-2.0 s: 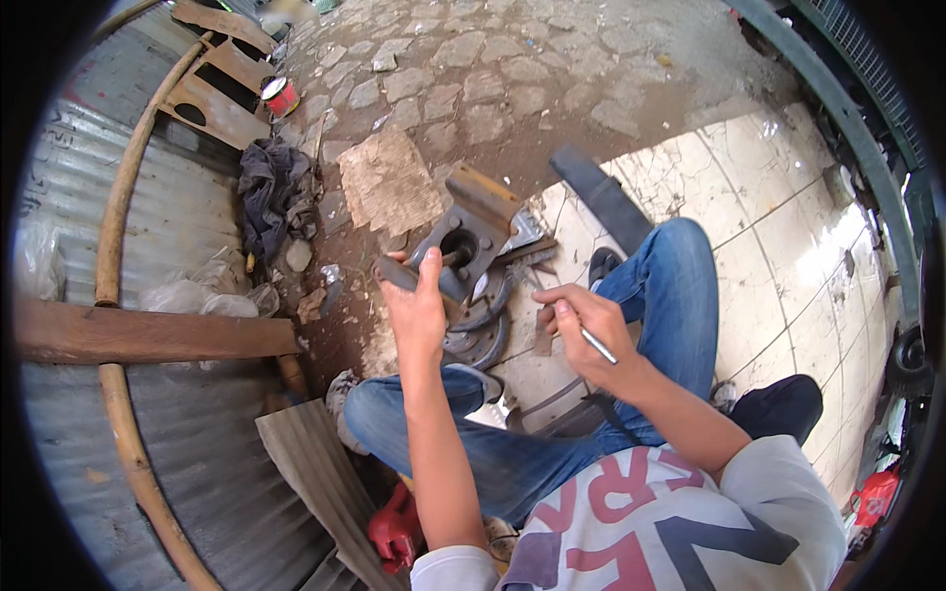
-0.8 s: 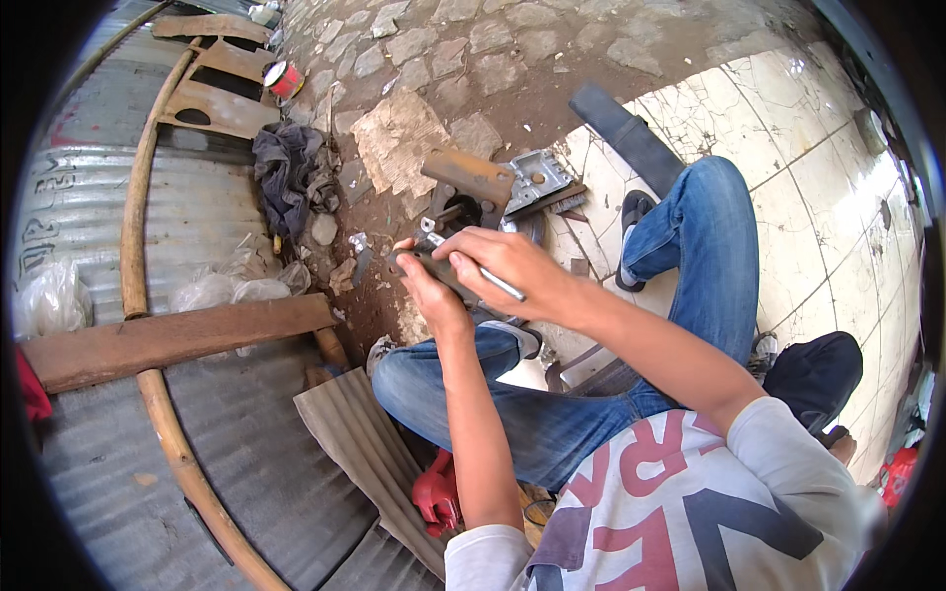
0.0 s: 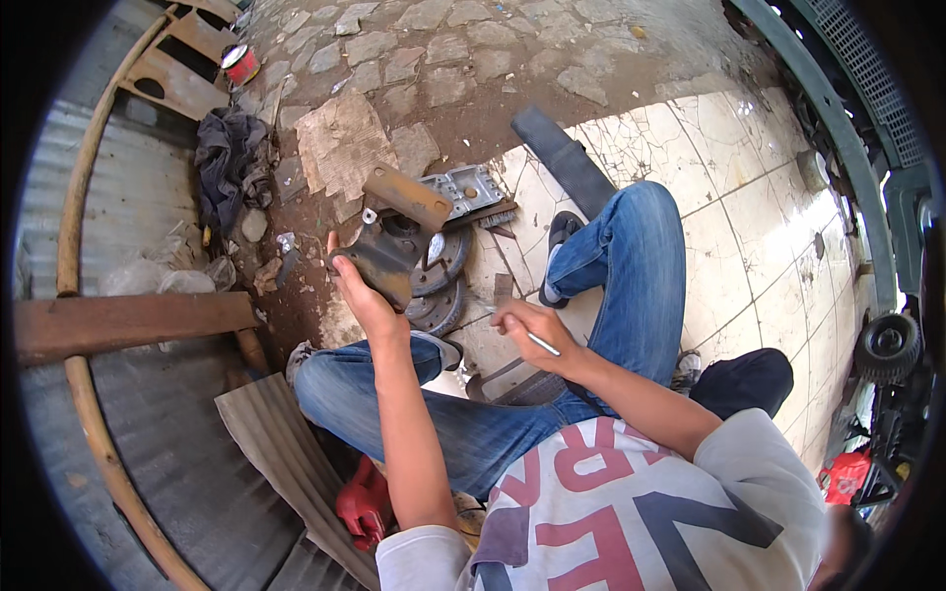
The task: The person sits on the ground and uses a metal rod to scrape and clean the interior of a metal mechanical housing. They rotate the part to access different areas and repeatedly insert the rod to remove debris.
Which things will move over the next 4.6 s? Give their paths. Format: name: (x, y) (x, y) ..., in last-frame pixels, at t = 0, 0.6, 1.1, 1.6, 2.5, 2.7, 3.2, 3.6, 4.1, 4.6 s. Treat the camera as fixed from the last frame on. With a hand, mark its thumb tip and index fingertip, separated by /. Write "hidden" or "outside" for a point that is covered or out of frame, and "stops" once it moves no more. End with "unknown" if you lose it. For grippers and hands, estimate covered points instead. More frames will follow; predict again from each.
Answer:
rusty metal housing with lever: (392, 236) (393, 284) (408, 266) (406, 238) (402, 203) (361, 195) (347, 234) (355, 237) (347, 231) (333, 244)
long silver metal rod: (523, 331) (447, 241) (463, 206) (531, 304) (473, 274) (536, 281) (517, 264) (493, 298) (492, 260) (500, 261)
left hand: (333, 261)/(335, 236) (361, 286)/(333, 282) (381, 279)/(329, 277) (388, 246)/(349, 241) (372, 203)/(347, 205) (326, 194)/(319, 198) (294, 251)/(296, 239) (310, 250)/(304, 240) (296, 242)/(296, 236) (278, 254)/(283, 238)
right hand: (509, 313)/(499, 314) (411, 264)/(407, 225) (426, 216)/(421, 191) (516, 260)/(472, 226) (478, 280)/(459, 256) (523, 279)/(512, 260) (517, 280)/(504, 260) (500, 305)/(485, 294) (499, 274)/(493, 265) (510, 256)/(509, 251)

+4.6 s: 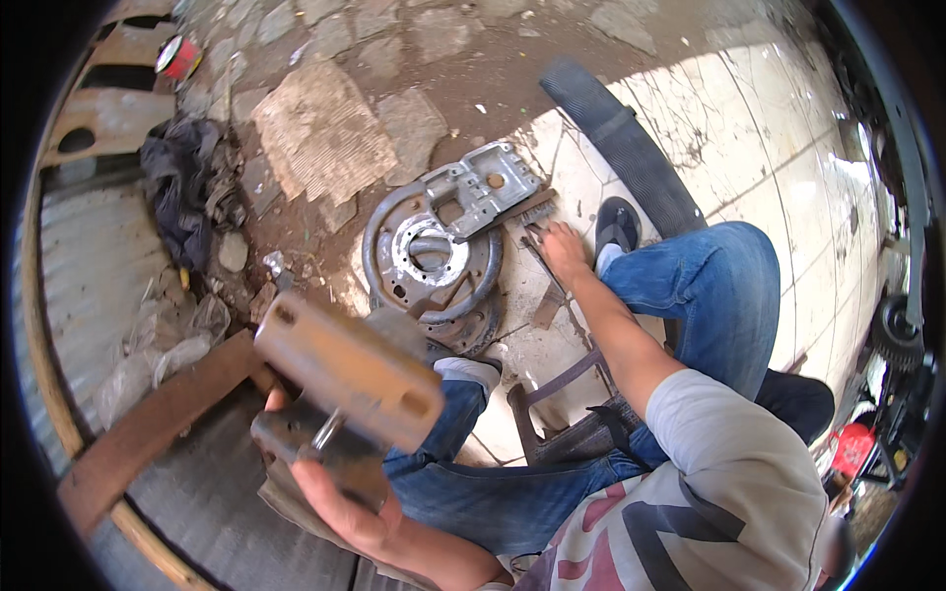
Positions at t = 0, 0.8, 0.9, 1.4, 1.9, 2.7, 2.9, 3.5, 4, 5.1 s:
rusty metal housing with lever: (343, 399) (375, 387) (373, 394) (372, 395) (381, 399) (394, 374) (419, 381) (448, 376) (471, 394) (446, 382)
short rusty brown metal rod: (538, 230) (435, 418) (407, 399) (418, 367) (461, 350) (437, 368) (474, 380) (531, 424) (545, 426) (583, 472)
left hand: (284, 468)/(271, 400) (351, 411)/(330, 379) (352, 420)/(330, 378) (353, 425)/(332, 372) (355, 428)/(337, 370) (364, 393)/(335, 365) (394, 400)/(361, 369) (419, 406)/(383, 391) (447, 417)/(404, 393) (400, 410)/(376, 385)
right hand: (546, 244)/(543, 238) (504, 382)/(451, 381) (486, 373)/(424, 370) (499, 362)/(425, 351) (511, 350)/(459, 330) (499, 352)/(428, 336) (522, 359)/(460, 341) (571, 386)/(515, 355) (580, 386)/(530, 354) (597, 424)/(575, 408)

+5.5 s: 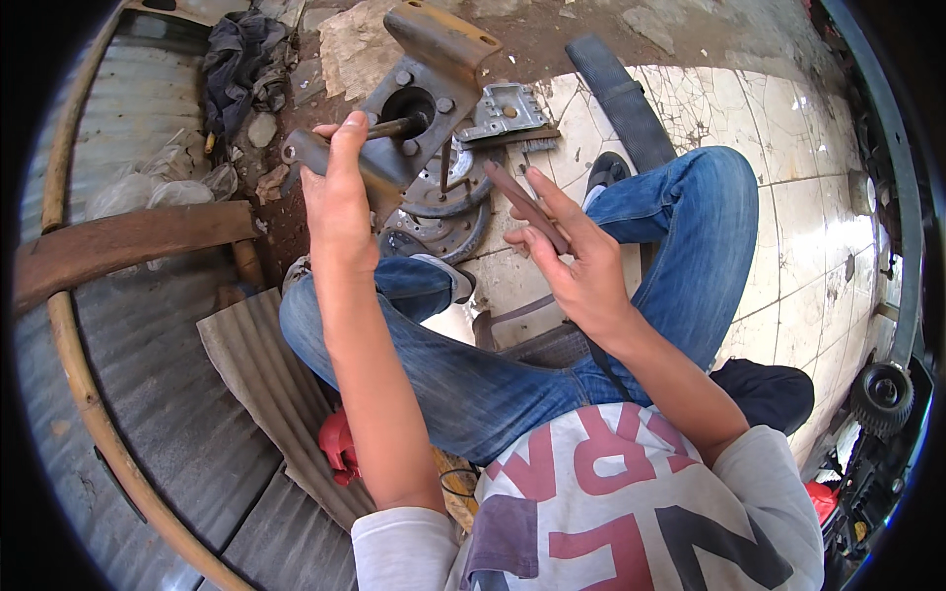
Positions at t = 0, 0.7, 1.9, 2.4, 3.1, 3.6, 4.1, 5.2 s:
rusty metal housing with lever: (402, 118) (404, 120) (419, 110) (399, 115) (354, 126) (360, 125) (400, 105) (397, 100)
short rusty brown metal rod: (525, 205) (464, 143) (472, 117) (437, 145) (444, 153) (414, 135) (449, 111) (446, 113)
left hand: (354, 111)/(346, 122) (359, 113)/(353, 129) (384, 102)/(367, 120) (356, 111)/(356, 121) (304, 136)/(317, 138) (321, 133)/(329, 144) (367, 106)/(358, 118) (358, 95)/(363, 115)
right hand: (534, 229)/(533, 166) (479, 167)/(439, 119) (497, 147)/(450, 112) (483, 140)/(438, 109) (435, 166)/(427, 131) (417, 148)/(396, 117) (455, 138)/(431, 101) (457, 136)/(434, 112)

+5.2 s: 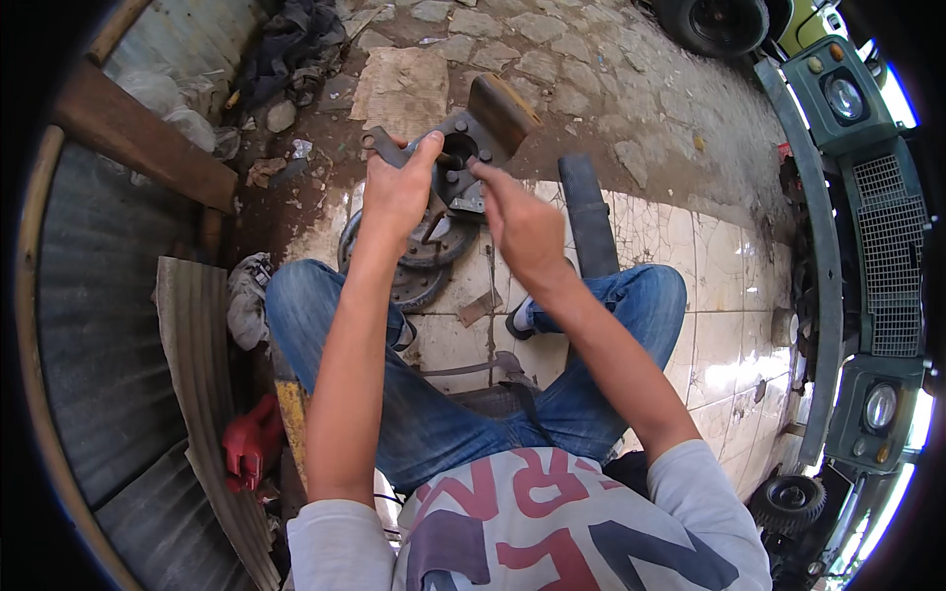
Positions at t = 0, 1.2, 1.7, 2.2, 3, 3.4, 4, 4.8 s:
rusty metal housing with lever: (455, 151) (446, 152) (445, 153) (446, 167) (459, 186) (438, 193) (402, 230) (433, 224)
short rusty brown metal rod: (485, 177) (487, 173) (493, 218) (506, 229) (499, 232) (465, 275) (494, 192) (512, 173)
left hand: (434, 133)/(420, 149) (429, 134)/(415, 152) (420, 138)/(405, 153) (410, 163)/(399, 162) (448, 198)/(411, 189) (425, 228)/(408, 220) (359, 212)/(333, 163) (418, 259)/(376, 187)
right hand: (484, 197)/(478, 172) (482, 197)/(474, 176) (504, 234)/(496, 210) (507, 240)/(508, 205) (502, 251)/(493, 222) (476, 270)/(483, 231) (465, 202)/(470, 180) (478, 188)/(492, 154)

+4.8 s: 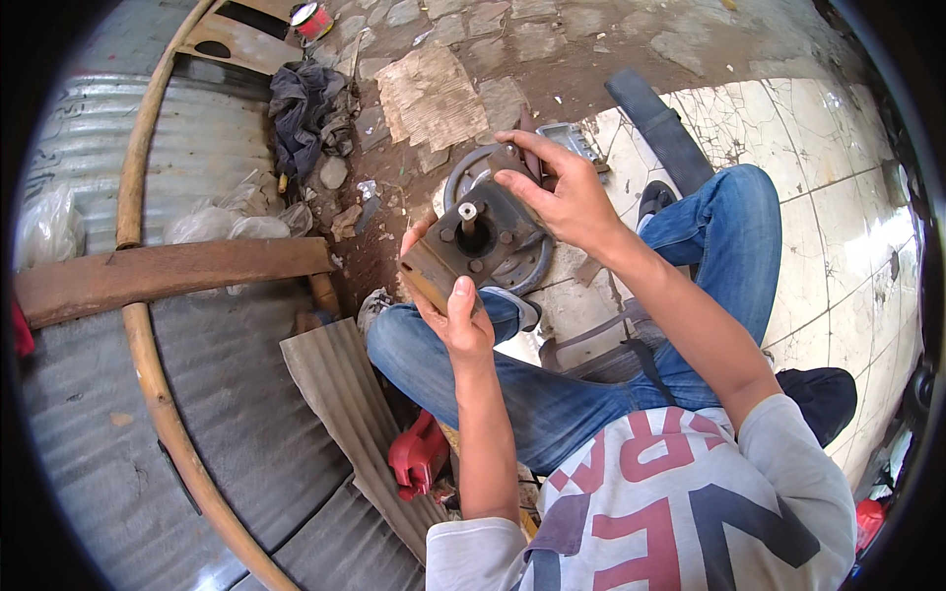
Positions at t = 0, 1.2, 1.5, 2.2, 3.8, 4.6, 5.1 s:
rusty metal housing with lever: (473, 236) (497, 211) (496, 212) (481, 213) (492, 209) (484, 205) (524, 172)
short rusty brown metal rod: (529, 148) (534, 261) (532, 239) (518, 262) (519, 234) (508, 251) (538, 227)
left hand: (466, 280)/(408, 228) (479, 235)/(442, 198) (476, 239)/(443, 200) (451, 238)/(416, 203) (468, 230)/(444, 186) (450, 232)/(431, 195) (493, 182)/(481, 165)
right hand: (503, 180)/(502, 139) (524, 267)/(522, 242) (533, 250)/(527, 229) (518, 255)/(511, 238) (531, 251)/(511, 225) (521, 257)/(503, 227) (545, 239)/(531, 209)

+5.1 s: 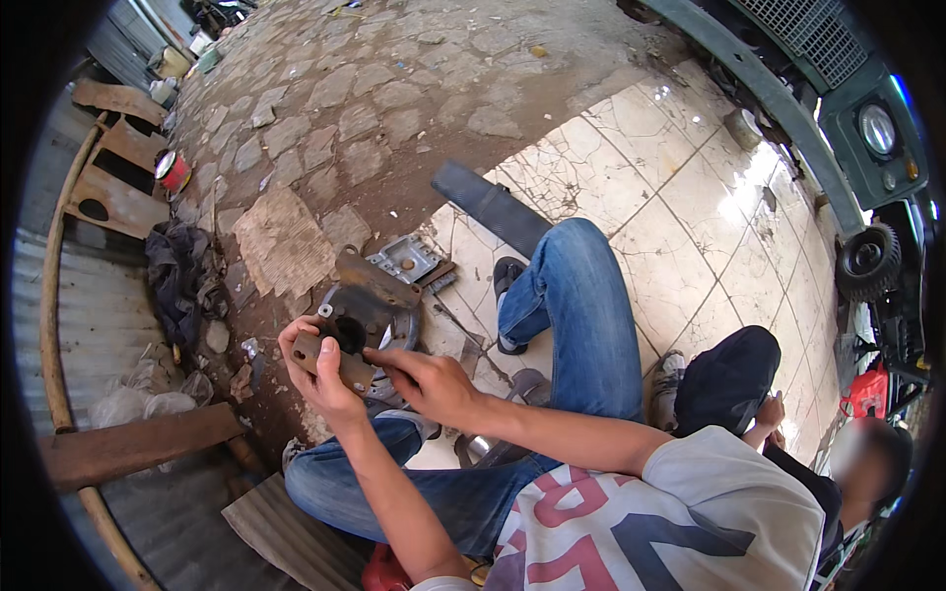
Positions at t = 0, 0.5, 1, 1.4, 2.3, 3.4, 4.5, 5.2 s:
rusty metal housing with lever: (350, 325) (353, 327) (351, 349) (347, 344) (354, 333) (362, 338) (344, 361) (333, 362)
left hand: (327, 344)/(315, 329) (320, 328)/(329, 308) (321, 354)/(336, 337) (304, 351)/(313, 342) (300, 345)/(311, 308) (292, 328)/(331, 327) (271, 357)/(316, 352) (261, 354)/(305, 351)

